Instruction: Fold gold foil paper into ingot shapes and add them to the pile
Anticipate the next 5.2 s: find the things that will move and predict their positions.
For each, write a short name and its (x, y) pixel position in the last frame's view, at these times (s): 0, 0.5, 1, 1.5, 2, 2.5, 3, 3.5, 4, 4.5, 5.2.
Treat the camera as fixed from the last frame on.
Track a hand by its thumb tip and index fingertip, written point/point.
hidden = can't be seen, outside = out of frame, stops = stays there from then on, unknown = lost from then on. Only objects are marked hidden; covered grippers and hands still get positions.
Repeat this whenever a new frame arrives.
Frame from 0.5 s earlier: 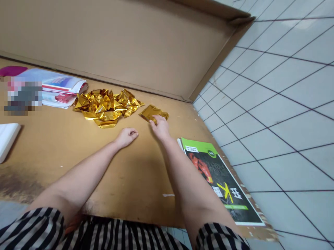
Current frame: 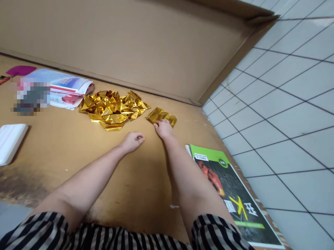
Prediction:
gold foil paper with beige back: (161, 117) (161, 117) (161, 118) (162, 118) (162, 119) (159, 122) (150, 140) (151, 142) (149, 149) (149, 149) (144, 147)
left hand: (144, 139)/(145, 142) (144, 139)/(145, 141) (144, 140)/(144, 141) (144, 140)/(145, 141) (144, 140)/(144, 141) (142, 128)/(140, 129) (142, 142)/(141, 136) (140, 141)/(138, 136) (142, 137)/(138, 135) (139, 145)/(138, 141) (132, 152)/(136, 155)
right hand: (154, 123)/(153, 125) (154, 126)/(154, 125) (159, 128)/(155, 129) (158, 127)/(158, 127) (161, 126)/(158, 128) (166, 131)/(167, 135) (163, 148)/(166, 149) (163, 150)/(164, 148) (164, 151)/(162, 149) (170, 147)/(165, 144) (163, 151)/(155, 145)

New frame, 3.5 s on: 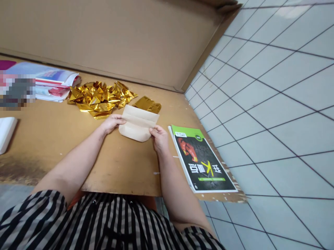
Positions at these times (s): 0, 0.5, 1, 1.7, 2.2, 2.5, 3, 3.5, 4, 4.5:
gold foil paper with beige back: (138, 124) (137, 131) (137, 131) (134, 131) (130, 130) (130, 130) (132, 131) (133, 131) (131, 130) (130, 129)
left hand: (127, 123)/(126, 120) (129, 119)/(126, 119) (127, 127)/(126, 124) (122, 134)/(126, 137) (119, 135)/(124, 136) (120, 135)/(124, 137) (131, 138)/(130, 133) (136, 141)/(131, 129) (133, 138)/(128, 126) (129, 137)/(128, 125)
right hand: (148, 128)/(149, 127) (149, 129)/(147, 129) (153, 125)/(150, 124) (150, 131)/(143, 127) (128, 135)/(130, 128) (126, 137)/(128, 128) (131, 136)/(132, 128) (132, 137)/(133, 128) (133, 135)/(136, 128) (121, 125)/(122, 119)

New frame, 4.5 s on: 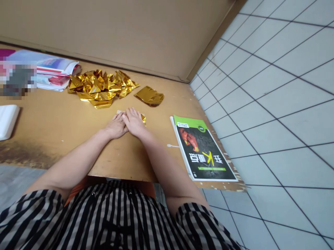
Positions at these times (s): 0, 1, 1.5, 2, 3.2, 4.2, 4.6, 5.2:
left hand: (130, 126)/(129, 115) (147, 117)/(142, 109) (136, 114)/(132, 107) unknown

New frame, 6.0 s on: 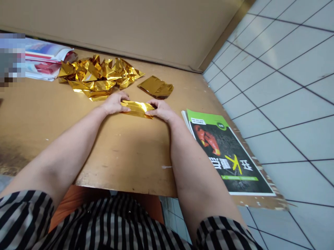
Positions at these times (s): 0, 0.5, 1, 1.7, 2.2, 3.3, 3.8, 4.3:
left hand: (129, 110)/(130, 103) (125, 110)/(126, 107) (122, 110)/(123, 108) (125, 109)/(122, 112) (137, 120)/(139, 124) (128, 114)/(128, 117) (132, 118)/(136, 123) (132, 118)/(137, 121)
right hand: (145, 113)/(144, 107) (147, 114)/(148, 111) (148, 115)/(148, 113) (151, 117)/(146, 114) (151, 116)/(145, 115) (146, 112)/(145, 113) (148, 112)/(146, 113) (138, 111)/(135, 110)

